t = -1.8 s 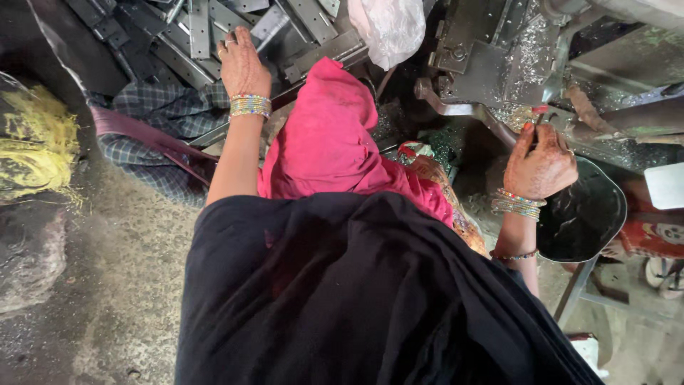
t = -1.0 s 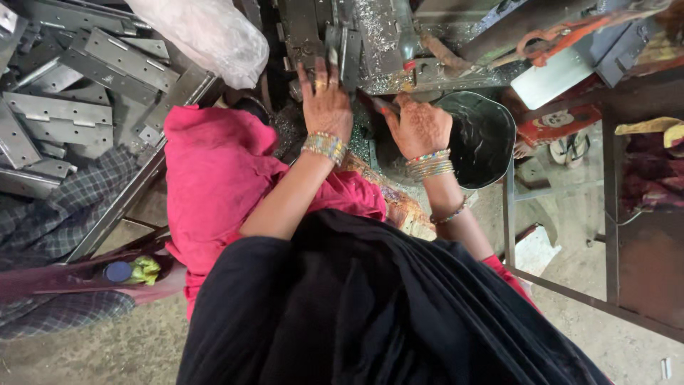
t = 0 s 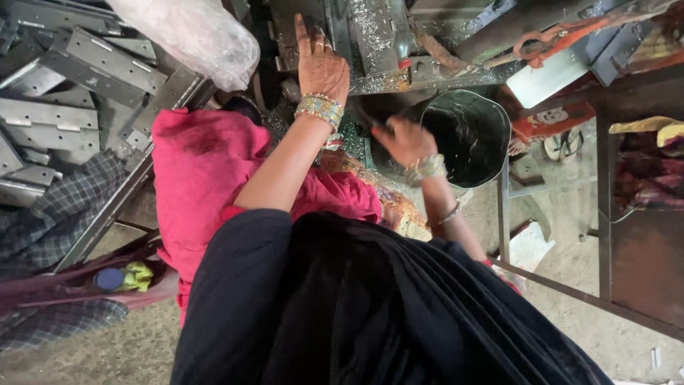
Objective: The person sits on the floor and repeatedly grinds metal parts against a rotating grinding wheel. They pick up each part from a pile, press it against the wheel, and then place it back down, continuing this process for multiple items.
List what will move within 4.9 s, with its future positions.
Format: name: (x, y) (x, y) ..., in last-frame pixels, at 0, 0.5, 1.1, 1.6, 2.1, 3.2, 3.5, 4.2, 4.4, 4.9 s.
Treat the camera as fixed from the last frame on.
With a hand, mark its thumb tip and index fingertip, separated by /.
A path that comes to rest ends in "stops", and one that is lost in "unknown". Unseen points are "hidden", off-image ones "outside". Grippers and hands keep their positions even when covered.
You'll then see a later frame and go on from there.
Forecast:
steel hinge: (337, 34) (334, 34) (306, 34) (317, 31) (319, 28) (319, 28) (318, 28) (323, 30) (321, 27) (326, 19)
bent metal lever handle: (369, 120) (367, 118) (349, 106) (356, 101) (359, 101) (358, 102) (359, 103) (363, 104) (364, 100) (364, 98)
left hand: (339, 64)/(329, 64) (330, 54)/(323, 49) (296, 71)/(300, 48) (304, 88)/(305, 62) (305, 90)/(305, 66) (304, 84)/(304, 65) (305, 79)/(305, 62) (311, 76)/(314, 61) (314, 74)/(316, 60) (322, 66)/(325, 52)
right hand: (371, 132)/(388, 131) (368, 135)/(383, 137) (349, 119)/(366, 118) (364, 99)/(379, 104) (365, 98)/(379, 101) (367, 99)/(379, 102) (368, 99)/(380, 100) (375, 102)/(384, 104) (376, 100)/(385, 102) (383, 94)/(391, 95)

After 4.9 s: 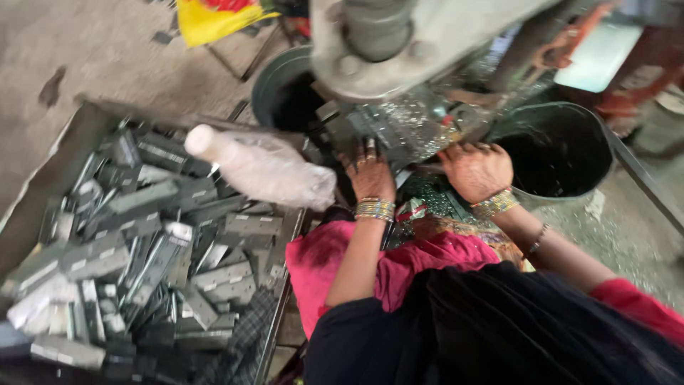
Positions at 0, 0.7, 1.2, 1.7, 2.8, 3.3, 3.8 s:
bent metal lever handle: (430, 169) (425, 165) (427, 166) (436, 171) (451, 174) stops
left hand: (383, 161)/(380, 150) (380, 162)/(379, 162) (384, 150)/(376, 149) (385, 141)/(374, 140) (381, 140)/(371, 135) unknown
right hand: (444, 158)/(451, 155) (435, 157)/(450, 152) (433, 161)/(446, 156) (445, 188)/(450, 166) (467, 161)/(470, 141) (652, 176)/(669, 138) (594, 190)/(594, 149)

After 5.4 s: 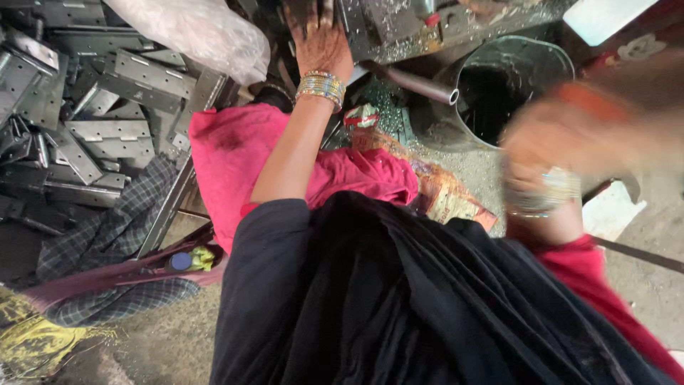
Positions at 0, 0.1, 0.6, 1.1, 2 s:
left hand: (339, 32)/(335, 17) (341, 29)/(336, 16) (344, 59)/(342, 37) (359, 42)/(353, 25) (360, 44)/(349, 46)

